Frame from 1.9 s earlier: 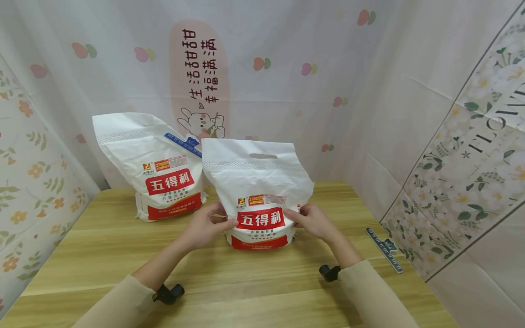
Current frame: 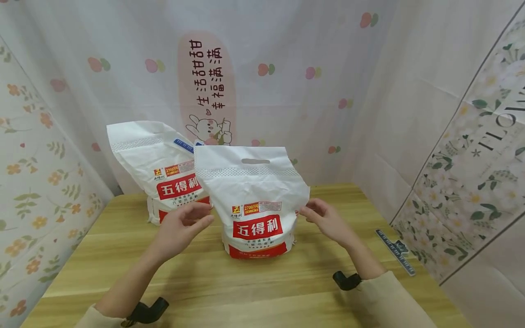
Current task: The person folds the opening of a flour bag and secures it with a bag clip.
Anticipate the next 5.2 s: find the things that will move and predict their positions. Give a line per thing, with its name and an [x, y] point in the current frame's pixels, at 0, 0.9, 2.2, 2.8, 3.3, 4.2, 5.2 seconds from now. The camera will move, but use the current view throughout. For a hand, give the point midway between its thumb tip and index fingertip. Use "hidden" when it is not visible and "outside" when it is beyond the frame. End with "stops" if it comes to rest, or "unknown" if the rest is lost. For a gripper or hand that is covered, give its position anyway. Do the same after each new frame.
left hand: [215, 215] [270, 145] [276, 156] [275, 172] [268, 178] [265, 174] [261, 175]
right hand: [302, 208] [307, 195] [303, 197] [307, 199] [297, 204] stops

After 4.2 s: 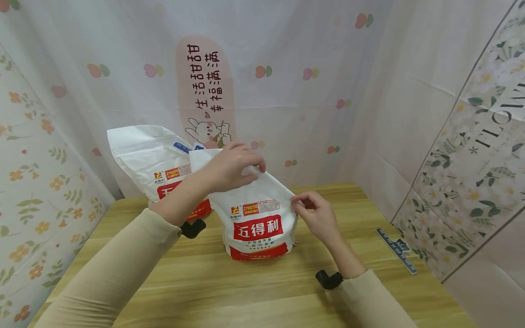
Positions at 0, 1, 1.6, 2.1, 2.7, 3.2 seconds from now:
right hand: [296, 204] [295, 204] [296, 206] [293, 202] [286, 195] [291, 199]

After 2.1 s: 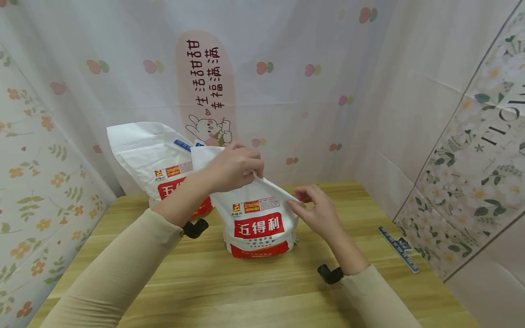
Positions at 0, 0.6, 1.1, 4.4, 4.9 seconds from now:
black bag clip: [400, 248] [400, 248] [400, 248] hidden [389, 236]

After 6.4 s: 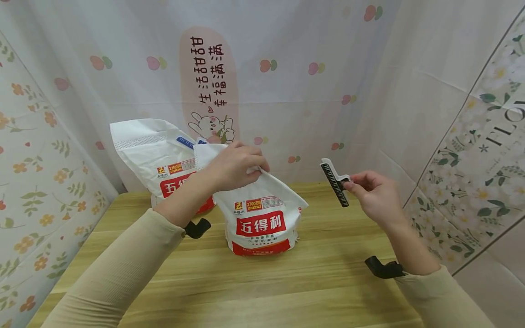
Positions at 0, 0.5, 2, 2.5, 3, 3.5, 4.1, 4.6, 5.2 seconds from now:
black bag clip: [336, 182] [299, 186] [280, 187] [285, 187] stops
left hand: [267, 173] [266, 172] [268, 169] [269, 171] [273, 164] [255, 152] [231, 138] [209, 155] [216, 177]
right hand: [350, 184] [313, 187] [291, 185] [306, 200] stops

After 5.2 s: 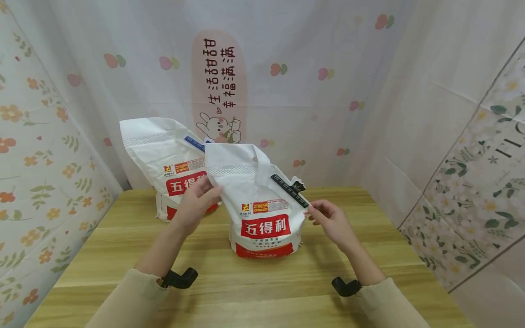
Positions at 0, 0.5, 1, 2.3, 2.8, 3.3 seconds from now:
left hand: [223, 177] [224, 195] [227, 193] [235, 200] [234, 196] unknown

